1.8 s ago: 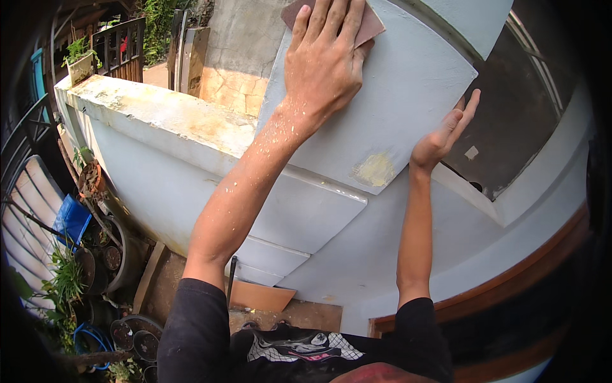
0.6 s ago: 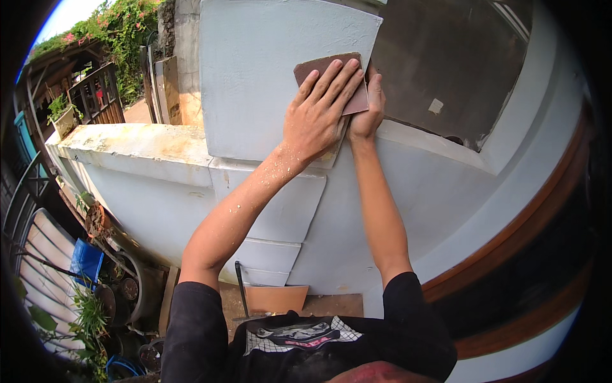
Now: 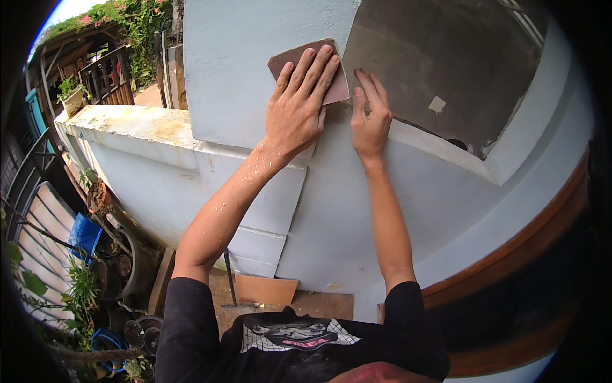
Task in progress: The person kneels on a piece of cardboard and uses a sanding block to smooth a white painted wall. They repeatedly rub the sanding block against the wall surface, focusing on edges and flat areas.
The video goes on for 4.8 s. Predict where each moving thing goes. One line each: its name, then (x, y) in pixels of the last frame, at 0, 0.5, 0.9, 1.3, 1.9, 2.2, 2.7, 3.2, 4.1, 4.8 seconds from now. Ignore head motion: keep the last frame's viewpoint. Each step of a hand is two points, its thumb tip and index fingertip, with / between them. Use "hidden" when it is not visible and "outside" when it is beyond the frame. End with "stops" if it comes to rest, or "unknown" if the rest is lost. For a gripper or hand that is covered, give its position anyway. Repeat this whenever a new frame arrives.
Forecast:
reddish-brown sandpaper sheet: (310, 74) (333, 19) (302, 35) (284, 47) (295, 113) (296, 142) (279, 91) (251, 122) (222, 91) (224, 89)
left hand: (332, 88)/(338, 52) (360, 47)/(361, 4) (328, 59)/(321, 16) (314, 83)/(304, 43) (312, 127)/(307, 93) (312, 152)/(308, 121) (298, 104)/(289, 65) (271, 134)/(256, 103) (243, 112)/(227, 73) (244, 109)/(230, 68)
right hand: (358, 90)/(357, 72) (345, 101)/(344, 81) (342, 93)/(345, 71) (343, 95)/(348, 73) (346, 99)/(349, 77) (346, 98)/(348, 76) (347, 99)/(349, 77) (346, 95)/(347, 74) (331, 79)/(356, 50) (301, 57)/(319, 22)

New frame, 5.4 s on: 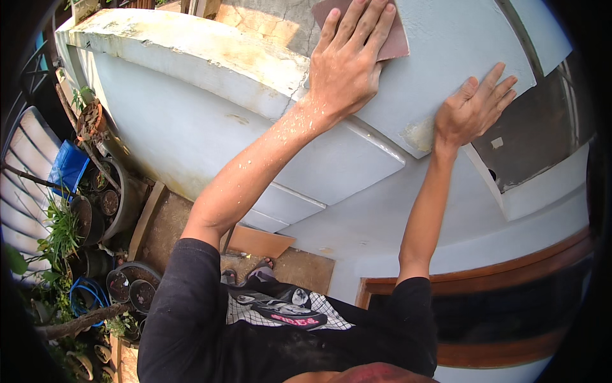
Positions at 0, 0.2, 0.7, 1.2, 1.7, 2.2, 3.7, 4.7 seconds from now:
reddish-brown sandpaper sheet: (363, 28) (341, 90) (383, 38) (408, 25) (371, 76) outside (387, 36) (450, 52)
left hand: (374, 55)/(392, 10) (351, 103)/(373, 70) (387, 62)/(410, 27) (413, 67)/(438, 34) (375, 95)/(400, 71) (399, 19)/outside (385, 55)/(424, 25) (443, 66)/(477, 52)

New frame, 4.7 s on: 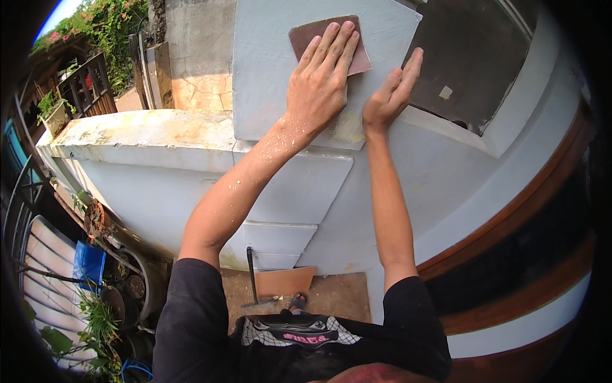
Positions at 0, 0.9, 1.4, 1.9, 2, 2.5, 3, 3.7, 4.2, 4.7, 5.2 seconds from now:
reddish-brown sandpaper sheet: (331, 47) (388, 25) (362, 72) (373, 60) (362, 77) (337, 140) (344, 110) (325, 149) (298, 114) (323, 151) (265, 85)
left hand: (333, 62)/(353, 31) (391, 41)/(414, 16) (365, 88)/(389, 61) (376, 78)/(399, 49) (363, 96)/(384, 65) (335, 153)/(353, 127) (344, 135)/(364, 105) (327, 163)/(339, 135) (308, 133)/(312, 93) (324, 157)/(334, 126) (288, 101)/(282, 63)
right hand: (397, 69)/(419, 51) (418, 83)/(421, 64) (417, 81)/(423, 64) (413, 85)/(418, 66) (410, 86)/(416, 67) (418, 68)/(421, 47) (410, 10)/outside (413, 12)/outside unknown

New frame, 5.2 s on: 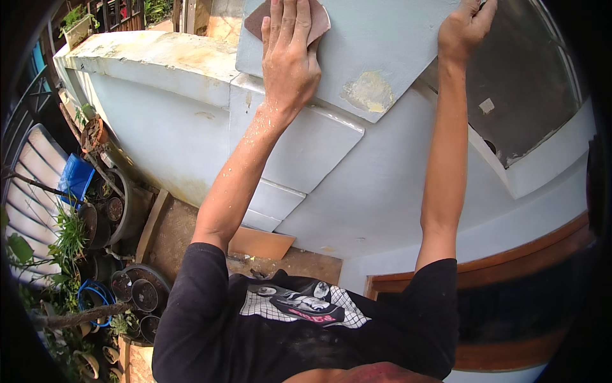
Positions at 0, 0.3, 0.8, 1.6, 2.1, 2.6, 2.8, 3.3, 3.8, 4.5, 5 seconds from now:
reddish-brown sandpaper sheet: (288, 19) (279, 40) (290, 76) outside outside outside outside outside outside (437, 13) outside
left hand: (311, 44)/outside (290, 64)/(294, 18) (296, 92)/(299, 52) outside outside outside outside outside outside (434, 34)/(464, 13) (450, 16)/outside
right hand: outside outside outside outside outside outside outside outside outside (470, 68)/(489, 59) (474, 72)/(495, 63)

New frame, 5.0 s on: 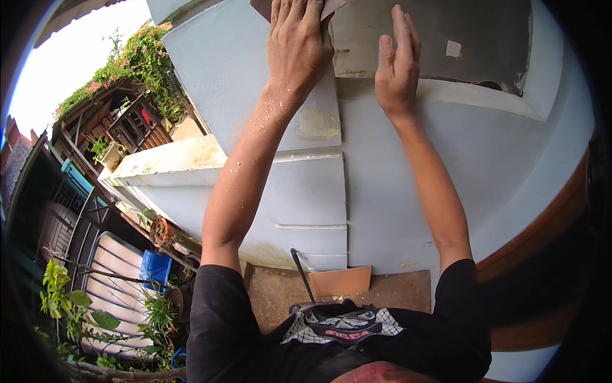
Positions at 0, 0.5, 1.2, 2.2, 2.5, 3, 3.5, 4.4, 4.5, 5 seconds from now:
reddish-brown sandpaper sheet: (297, 7) (277, 91) (258, 113) (309, 153) (277, 141) (235, 88) (322, 135) (304, 85) (301, 85) (328, 121)
left hand: (320, 16)/outside (288, 107)/(289, 71) (266, 130)/(262, 93) (310, 170)/(324, 139) (286, 158)/(283, 126) (261, 111)/(250, 76) (330, 146)/(338, 119) (225, 130)/(210, 107) (228, 127)/(209, 106) (238, 123)/(217, 102)
right hand: (381, 39)/(394, 10) (322, 19)/outside (313, 18)/outside (389, 93)/(410, 63) (378, 95)/(398, 59) (315, 80)/(335, 42) (343, 88)/(367, 49) (308, 112)/(297, 66) (310, 108)/(285, 70) (322, 139)/(310, 110)

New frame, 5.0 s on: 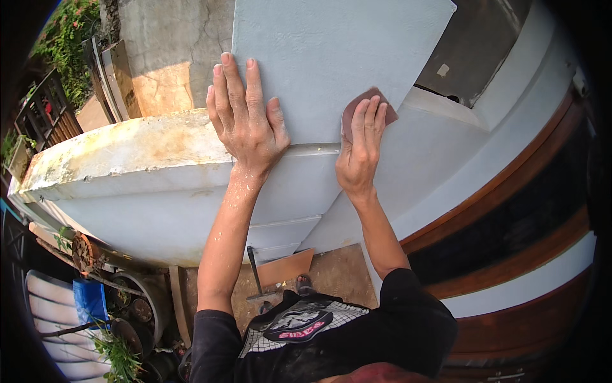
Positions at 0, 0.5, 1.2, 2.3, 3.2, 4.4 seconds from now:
reddish-brown sandpaper sheet: (369, 115) (337, 40) (352, 63) (377, 79) outside (321, 57)
left hand: (264, 98)/(248, 61) (268, 97)/(266, 60) (267, 97)/(273, 58) (263, 97)/(267, 58) (261, 96)/(258, 58) (254, 95)/(239, 60)
right hand: (348, 130)/(356, 101) (297, 61)/(323, 12) (319, 83)/(339, 39) (346, 87)/(362, 51) (315, 2)/outside (294, 84)/(297, 40)

